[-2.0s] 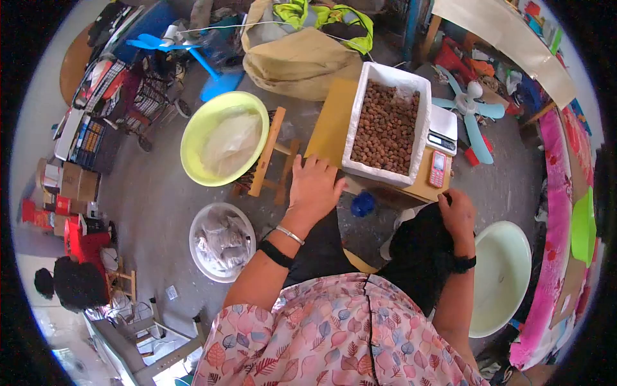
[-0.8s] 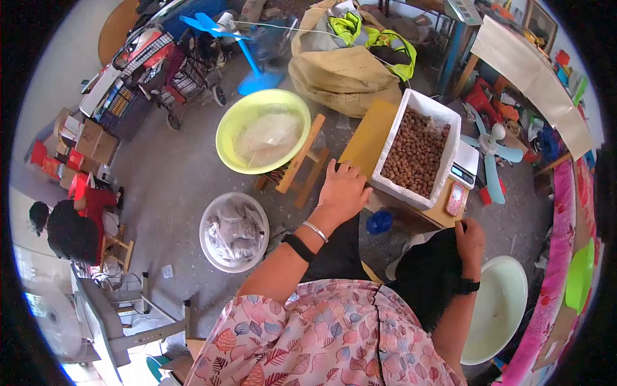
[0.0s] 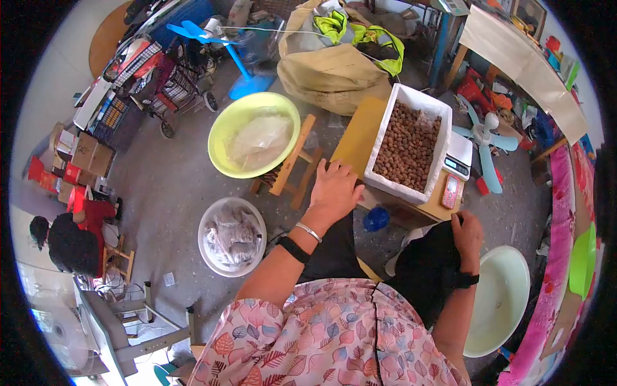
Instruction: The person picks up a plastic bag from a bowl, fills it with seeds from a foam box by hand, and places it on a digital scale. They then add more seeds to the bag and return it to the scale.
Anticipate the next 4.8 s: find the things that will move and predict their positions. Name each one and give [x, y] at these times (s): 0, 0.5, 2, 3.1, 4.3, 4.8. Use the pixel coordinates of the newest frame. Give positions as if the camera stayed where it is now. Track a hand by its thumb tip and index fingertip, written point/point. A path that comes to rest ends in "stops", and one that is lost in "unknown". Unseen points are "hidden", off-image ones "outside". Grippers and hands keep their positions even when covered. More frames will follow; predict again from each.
left hand: [360, 188]/[353, 177] [361, 188]/[353, 177] [360, 187]/[354, 177] [363, 187]/[357, 175] [363, 186]/[359, 174] [252, 156]/[252, 156]

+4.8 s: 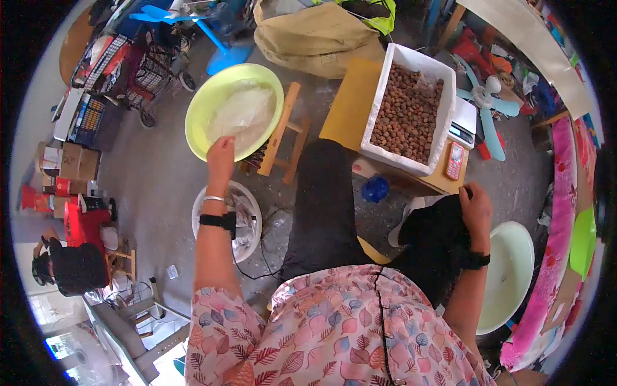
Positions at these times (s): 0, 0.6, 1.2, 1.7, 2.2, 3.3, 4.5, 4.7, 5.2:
small clear plastic bag: hidden hidden [225, 124] [364, 135] [413, 182] [416, 212] [430, 191] [426, 180] [423, 111]
left hand: [232, 139]/[232, 139] [245, 136]/[241, 137] [210, 127]/[210, 128] [347, 145]/[342, 139] [410, 202]/[402, 202] [411, 179]/[408, 173] [435, 193]/[430, 188] [427, 176]/[424, 171] [420, 98]/[417, 96]
right hand: [462, 190]/[466, 188] [461, 186]/[465, 185] [461, 188]/[466, 187] [455, 193]/[458, 185] [425, 198]/[425, 192] [428, 227]/[426, 217] [436, 191]/[439, 186] [432, 181]/[435, 173] [438, 112]/[438, 108]

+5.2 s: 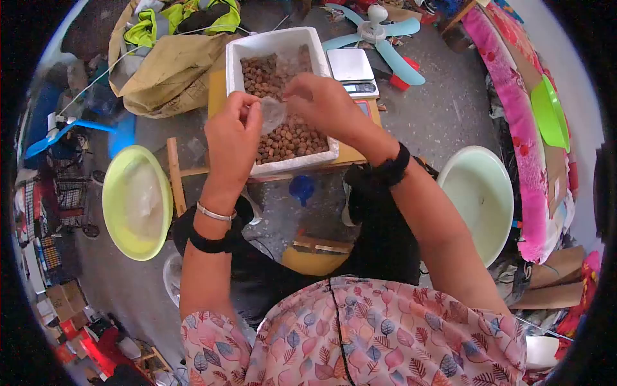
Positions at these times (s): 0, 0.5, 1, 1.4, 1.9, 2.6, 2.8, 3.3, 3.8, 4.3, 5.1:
small clear plastic bag: [271, 114] [266, 114] [273, 112] [279, 113] [259, 105] [265, 110] [265, 110] [267, 110] [263, 110] [270, 109] [254, 106]
left hand: [258, 104]/[255, 101] [255, 106]/[254, 105] [261, 104]/[262, 102] [269, 102]/[269, 101] [247, 95]/[248, 92] [254, 100]/[255, 98] [255, 99]/[255, 97] [256, 101]/[257, 100] [254, 101]/[255, 99] [259, 99]/[259, 97] [243, 98]/[244, 97]
right hand: [291, 102]/[291, 95] [300, 117]/[298, 114] [292, 91]/[294, 75] [284, 101]/[290, 95] [291, 121]/[288, 117] [289, 133]/[282, 128] [290, 132]/[285, 127] [288, 133]/[281, 128] [289, 100]/[288, 92] [291, 93]/[287, 81] [293, 141]/[285, 136]

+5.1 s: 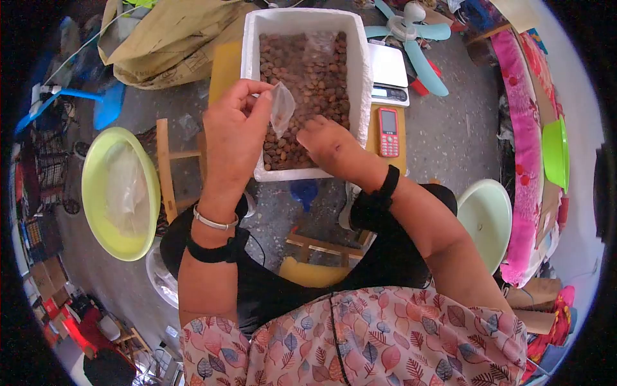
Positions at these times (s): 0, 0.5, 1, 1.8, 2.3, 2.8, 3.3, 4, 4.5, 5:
small clear plastic bag: [281, 109] [283, 111] [289, 113] [269, 103] [282, 110] [294, 115] [286, 106] [287, 111] [290, 113] [287, 108]
left hand: [268, 95]/[269, 93] [271, 94]/[272, 90] [278, 100]/[278, 98] [256, 85]/[257, 84] [270, 93]/[270, 89] [282, 100]/[284, 99] [274, 90]/[275, 88] [274, 98]/[275, 96] [280, 96]/[280, 93] [273, 95]/[274, 94]
right hand: [313, 148]/[305, 140] [311, 138]/[311, 134] [333, 101]/[330, 87] [317, 129]/[314, 126] [321, 146]/[319, 143] [323, 108]/[324, 91] [317, 140]/[314, 131] [307, 157]/[303, 153] [329, 106]/[331, 88] [315, 141]/[316, 136]

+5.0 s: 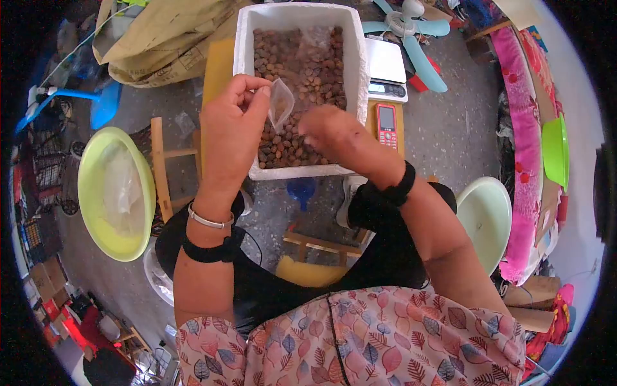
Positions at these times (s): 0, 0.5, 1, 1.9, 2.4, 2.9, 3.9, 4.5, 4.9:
small clear plastic bag: [281, 104] [278, 107] [289, 112] [275, 104] [283, 108] [287, 108] [277, 109] [289, 114] [268, 98]
left hand: [266, 91]/[267, 90] [263, 94]/[264, 92] [277, 96]/[278, 94] [262, 87]/[262, 84] [271, 94]/[273, 90] [274, 90]/[274, 88] [264, 93]/[264, 94] [277, 96]/[278, 94] [255, 80]/[256, 78]
right hand: [311, 139]/[311, 133] [303, 149]/[299, 145] [304, 108]/[306, 93] [323, 139]/[318, 134] [320, 102]/[325, 88] [330, 94]/[332, 81] [314, 129]/[313, 124] [308, 109]/[310, 93] [301, 136]/[301, 127]

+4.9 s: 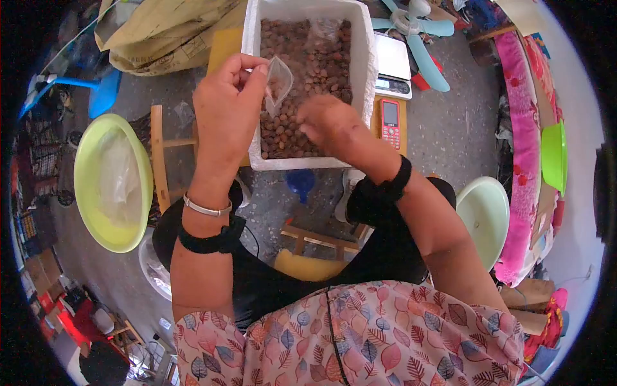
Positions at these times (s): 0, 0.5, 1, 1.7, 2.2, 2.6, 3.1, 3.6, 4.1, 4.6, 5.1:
small clear plastic bag: [278, 85] [279, 86] [278, 87] [293, 97] stops
left hand: [265, 67]/[266, 64] [264, 69]/[264, 68] [263, 73]/[265, 71] [281, 79]/[281, 79] [276, 78]/[276, 77] [276, 80]/[276, 79] [281, 83]/[281, 84] [282, 80]/[281, 80] [278, 77]/[280, 77] [280, 77]/[279, 75] [279, 81]/[280, 82]
right hand: [307, 127]/[307, 117] [282, 129]/[276, 120] [300, 123]/[300, 118] [333, 80]/[335, 67] [333, 124]/[325, 118] [328, 124]/[320, 119] [331, 95]/[327, 81] [332, 99]/[329, 87] [300, 138]/[298, 123] [307, 128]/[305, 121] [330, 86]/[329, 70]

